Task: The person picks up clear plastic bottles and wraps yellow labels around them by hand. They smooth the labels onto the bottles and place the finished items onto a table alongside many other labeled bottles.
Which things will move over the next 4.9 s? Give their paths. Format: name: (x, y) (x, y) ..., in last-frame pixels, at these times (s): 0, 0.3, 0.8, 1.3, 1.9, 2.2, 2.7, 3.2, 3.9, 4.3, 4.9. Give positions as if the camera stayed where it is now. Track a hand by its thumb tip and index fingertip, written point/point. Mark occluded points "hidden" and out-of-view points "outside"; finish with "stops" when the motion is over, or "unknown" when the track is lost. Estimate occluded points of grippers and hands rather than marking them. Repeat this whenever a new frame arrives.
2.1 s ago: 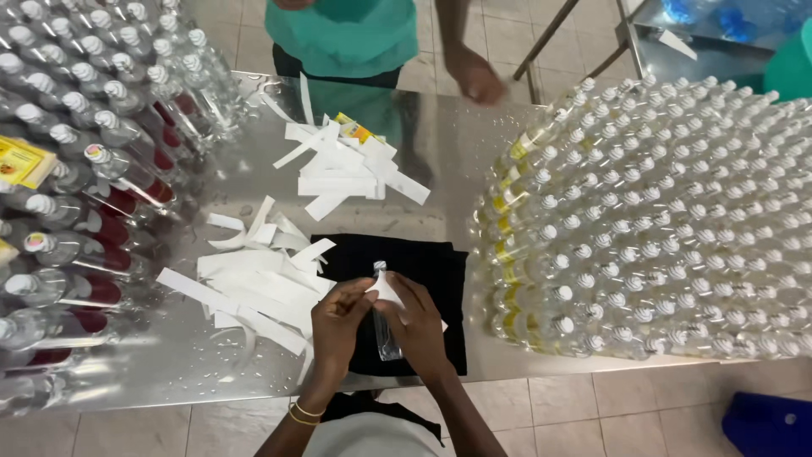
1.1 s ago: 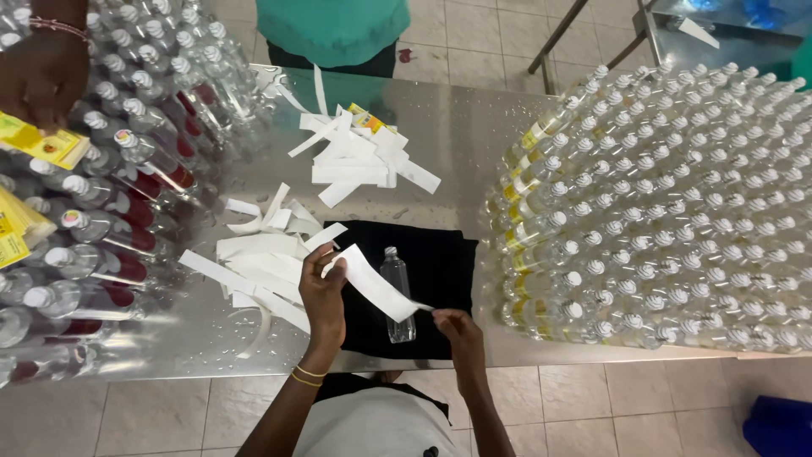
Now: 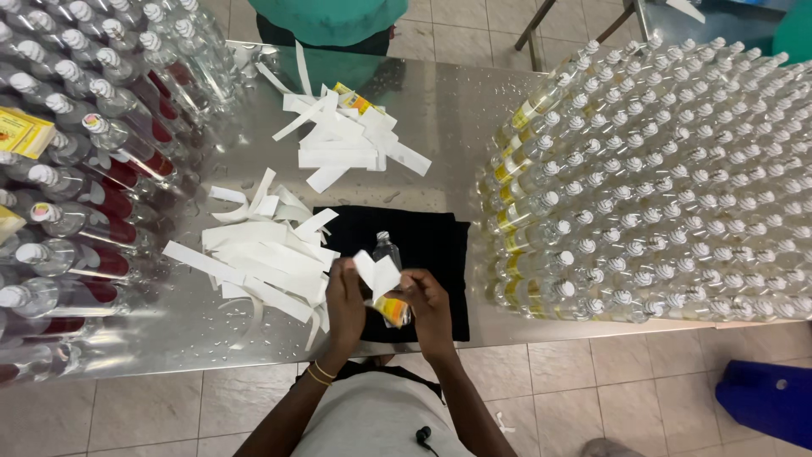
clear plastic bottle: (390, 275) (390, 275) (390, 275) (390, 275) (390, 275) (390, 275) (390, 275) (400, 275) (419, 283) (460, 279) (498, 263)
yellow label: (386, 287) (385, 265) (432, 252) (386, 266) (393, 303) (389, 304) (390, 305) (402, 299) (415, 325) (423, 277) (471, 263)
white label backing strip: (370, 270) (326, 252) (326, 261) hidden hidden hidden hidden hidden hidden hidden hidden
left hand: (346, 265)/(359, 269) (300, 247)/(315, 254) (323, 256)/(333, 253) (367, 275)/(361, 275) (374, 307)/(366, 309) (371, 306)/(364, 310) (371, 307)/(363, 310) (376, 297)/(367, 298) (420, 293)/(408, 272) (437, 311)/(425, 277) (481, 277)/(486, 249)
right hand: (405, 277)/(396, 273) (432, 273)/(423, 272) (457, 263)/(450, 261) (407, 296)/(400, 288) (417, 292)/(418, 294) (414, 290)/(414, 295) (414, 290)/(414, 298) (399, 304)/(434, 287) (426, 304)/(418, 285) (445, 286)/(469, 273) (476, 282)/(522, 268)

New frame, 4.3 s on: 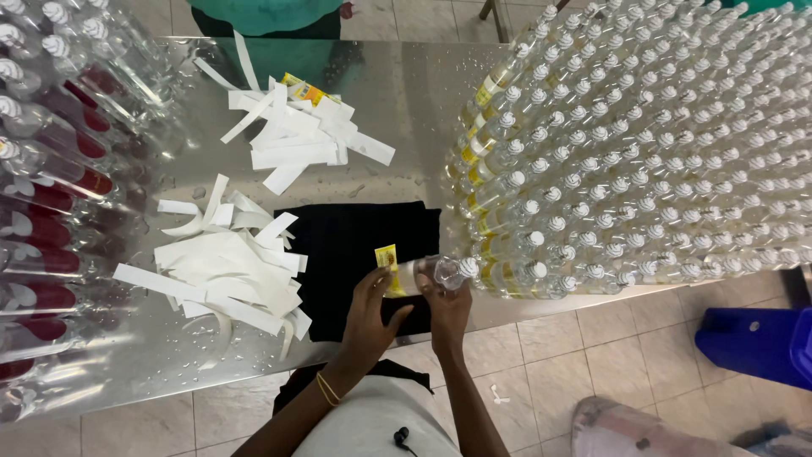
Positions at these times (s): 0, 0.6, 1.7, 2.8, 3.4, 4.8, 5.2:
clear plastic bottle: (425, 274) (468, 248) hidden hidden (511, 279) stops
yellow label: (392, 272) (446, 248) hidden hidden (488, 280) stops
clear plastic bottle: hidden hidden (154, 75) (373, 279) stops
yellow label: hidden hidden outside (273, 211) (382, 277) (362, 313) (355, 269)
left hand: (409, 306)/(393, 272) (455, 262)/(458, 232) (16, 203)/outside (237, 222)/(226, 203) (378, 280)/(367, 267) (348, 293)/(361, 286) (267, 257)/(285, 268)
right hand: (415, 280)/(440, 262) (448, 270)/(493, 250) (146, 87)/(164, 39) (368, 273)/(393, 248) (385, 288)/(381, 267) (359, 291)/(352, 287) (397, 276)/(392, 273)

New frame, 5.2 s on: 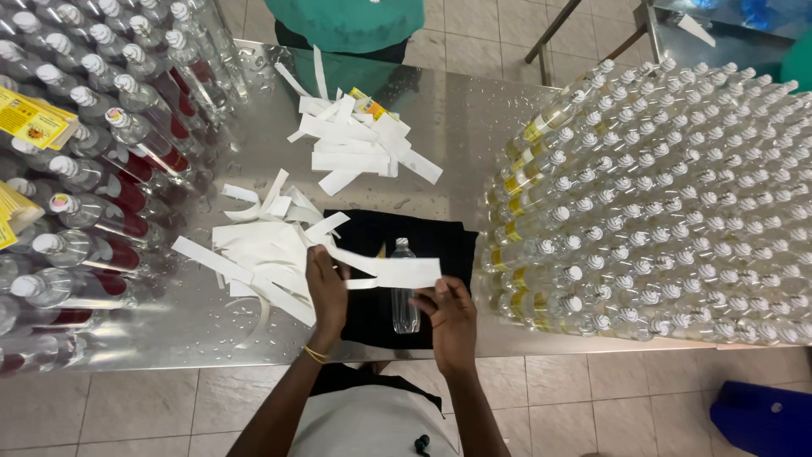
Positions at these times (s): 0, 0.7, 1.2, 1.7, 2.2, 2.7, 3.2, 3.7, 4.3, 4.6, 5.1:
clear plastic bottle: (405, 291) (405, 291) (405, 291) (405, 291) (405, 291) (405, 291) (405, 291) (405, 291) (396, 295) (405, 295) (444, 292)
yellow label: (401, 273) (449, 260) (471, 261) (388, 264) (401, 305) (400, 308) (400, 310) (399, 310) (420, 318) (421, 325) (422, 305)
white label backing strip: (351, 260) (405, 272) (298, 254) hidden hidden hidden hidden hidden hidden hidden hidden
left hand: (320, 249)/(334, 262) (410, 287)/(401, 242) (337, 277)/(297, 227) (375, 276)/(367, 262) (383, 310)/(376, 308) (384, 311)/(377, 308) (383, 312)/(376, 311) (387, 310)/(377, 307) (404, 294)/(380, 273) (419, 297)/(392, 274) (452, 313)/(423, 247)
right hand: (441, 285)/(435, 282) (485, 272)/(480, 274) (500, 270)/(493, 275) (415, 307)/(409, 296) (427, 306)/(427, 306) (425, 308)/(422, 311) (425, 310)/(422, 313) (417, 311)/(418, 318) (415, 340)/(462, 304) (418, 322)/(433, 296) (432, 307)/(466, 270)

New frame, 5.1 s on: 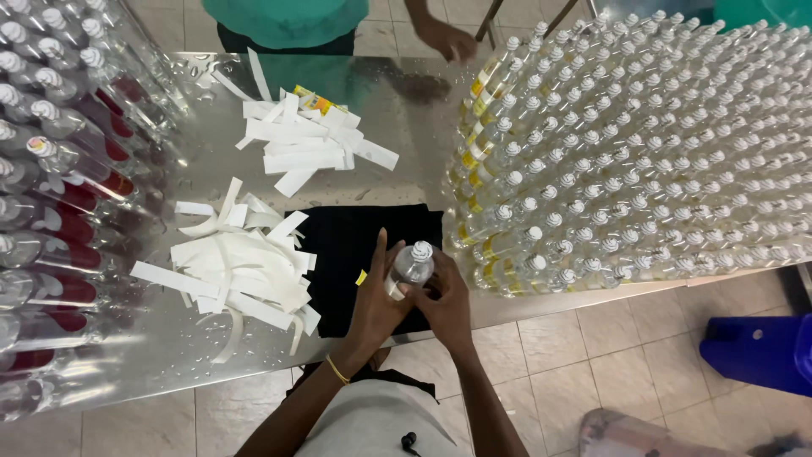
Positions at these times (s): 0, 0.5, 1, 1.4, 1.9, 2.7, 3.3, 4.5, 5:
clear plastic bottle: (409, 270) (446, 288) (480, 266) (487, 282) hidden hidden hidden hidden hidden
yellow label: (388, 287) (423, 293) (461, 264) (478, 282) hidden hidden hidden hidden hidden
clear plastic bottle: hidden hidden hidden hidden hidden (194, 136) (381, 287) (379, 287) (380, 297)
yellow label: hidden hidden hidden hidden hidden outside (241, 197) outside (320, 236)
left hand: (420, 290)/(381, 230) (431, 311)/(421, 273) (466, 280)/(469, 252) (478, 275)/(461, 226) (193, 243)/(169, 220) (18, 191)/(6, 174) (180, 195)/(163, 177) outside (300, 242)/(294, 230)
right hand: (397, 287)/(427, 246) (441, 294)/(466, 277) (488, 308)/(512, 292) (471, 327)/(485, 312) (286, 243)/(281, 230) (193, 155)/(235, 118) (365, 273)/(392, 253) (363, 274)/(390, 253) (312, 255)/(314, 217)

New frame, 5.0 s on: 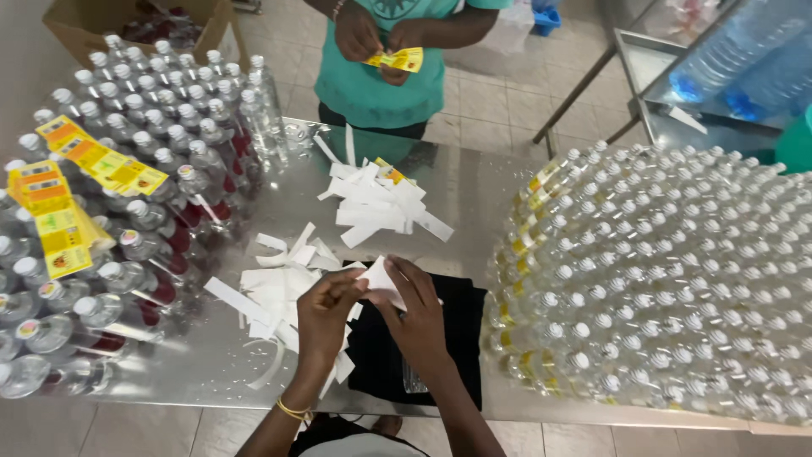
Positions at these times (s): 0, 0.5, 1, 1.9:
yellow label: (384, 282) (424, 328) (431, 335) (418, 337)
left hand: (366, 284)/(363, 272) (413, 320)/(410, 302) (419, 323)/(422, 311) (412, 327)/(411, 312)
right hand: (375, 296)/(385, 264) (429, 313)/(428, 303) (430, 315)/(428, 310) (436, 330)/(434, 324)

